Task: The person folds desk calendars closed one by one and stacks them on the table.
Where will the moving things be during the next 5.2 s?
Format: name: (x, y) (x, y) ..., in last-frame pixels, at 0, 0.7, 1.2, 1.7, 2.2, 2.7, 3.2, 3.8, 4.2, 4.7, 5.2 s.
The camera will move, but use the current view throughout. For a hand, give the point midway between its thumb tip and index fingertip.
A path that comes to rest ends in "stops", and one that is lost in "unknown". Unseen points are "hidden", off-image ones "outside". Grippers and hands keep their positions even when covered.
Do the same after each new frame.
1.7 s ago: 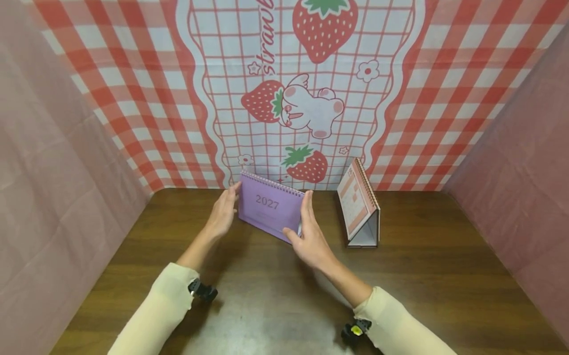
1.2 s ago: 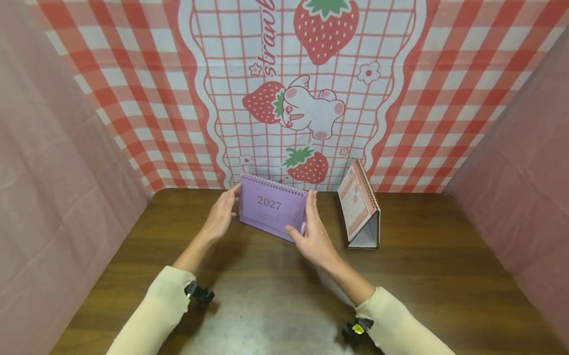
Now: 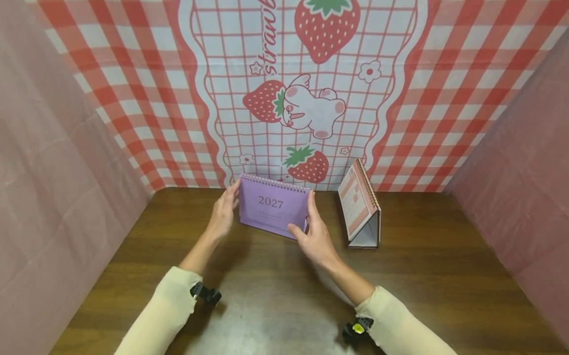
purple 2027 desk calendar: (273, 207) (276, 207) (277, 207) (288, 208) (294, 209) (294, 209) (295, 209) (294, 210) (295, 213) stops
left hand: (240, 183) (242, 188) (242, 189) (252, 190) (257, 191) (257, 186) stops
right hand: (306, 207) (312, 198) (313, 198) (324, 198) (334, 196) (332, 197) (332, 198) (332, 196) (334, 196) stops

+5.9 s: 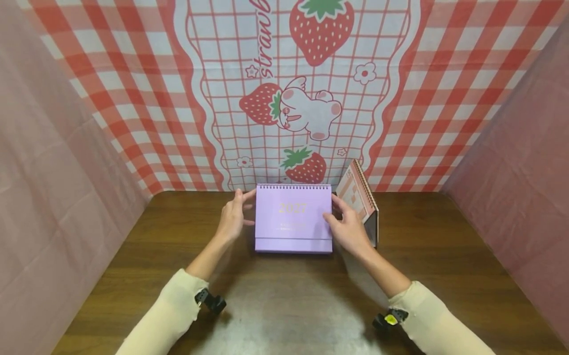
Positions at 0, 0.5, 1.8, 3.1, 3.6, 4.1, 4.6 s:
purple 2027 desk calendar: (293, 218) (296, 230) (298, 253) stops
left hand: (254, 188) (258, 194) (267, 216) (295, 240) (297, 246) stops
right hand: (332, 203) (332, 207) (325, 230) (300, 237) (299, 246) stops

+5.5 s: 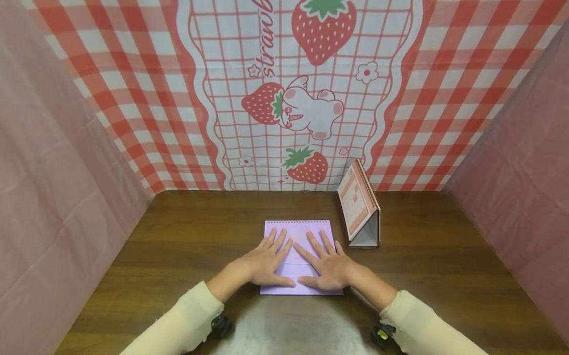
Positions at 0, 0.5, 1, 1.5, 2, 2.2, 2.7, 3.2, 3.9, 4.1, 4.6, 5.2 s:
purple 2027 desk calendar: (300, 256) (300, 256) (300, 256) (300, 256) (300, 256) (300, 256) (299, 255) (299, 251) (298, 249) (296, 247) (287, 245) (267, 244)
right hand: (301, 259) (305, 259) (307, 261) (311, 245) (327, 238) (329, 239) (327, 242) (327, 241) (327, 239) (326, 238) (316, 235) (297, 234)

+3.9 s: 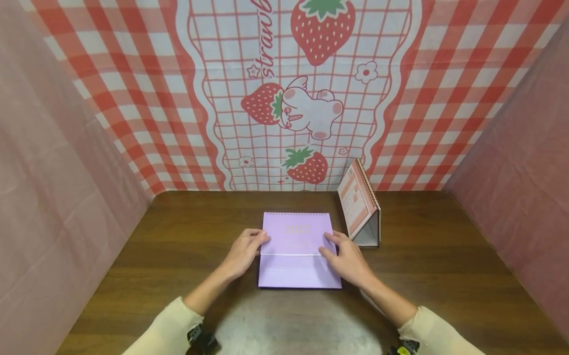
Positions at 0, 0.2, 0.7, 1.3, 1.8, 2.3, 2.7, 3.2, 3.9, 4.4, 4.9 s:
purple 2027 desk calendar: (298, 249) (296, 247) (288, 245) (267, 245) (250, 244) (231, 245) stops
left hand: (273, 234) (270, 232) (262, 229) (246, 232) (232, 232) (216, 231) (213, 231) (212, 229) (209, 229) (210, 226) (221, 215)
right hand: (327, 239) (326, 238) (316, 235) (297, 234) (278, 236) (259, 238) (253, 237) (248, 241) (249, 245) (253, 240) (259, 226)

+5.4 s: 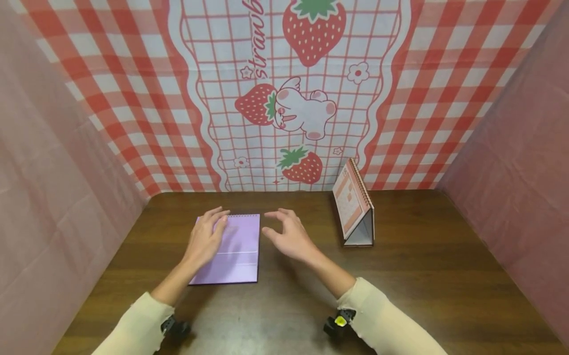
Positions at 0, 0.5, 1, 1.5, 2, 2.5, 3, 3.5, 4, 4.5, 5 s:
left hand: (233, 213) (250, 206) (266, 199) (281, 195) (290, 194) (304, 182) (318, 175) (326, 171) (335, 167) (348, 164) (356, 167)
right hand: (270, 222) (282, 224) (295, 227) (307, 234) (314, 238) (328, 229) (345, 234) (358, 230) (374, 223) (378, 226) (371, 229)

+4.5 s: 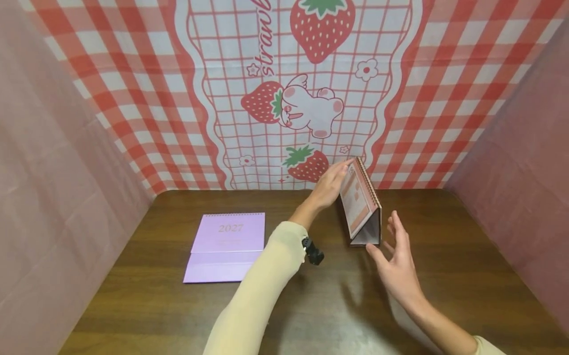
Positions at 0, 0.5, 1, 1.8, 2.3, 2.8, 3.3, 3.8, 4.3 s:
left hand: (355, 163) (363, 166) (367, 169) stops

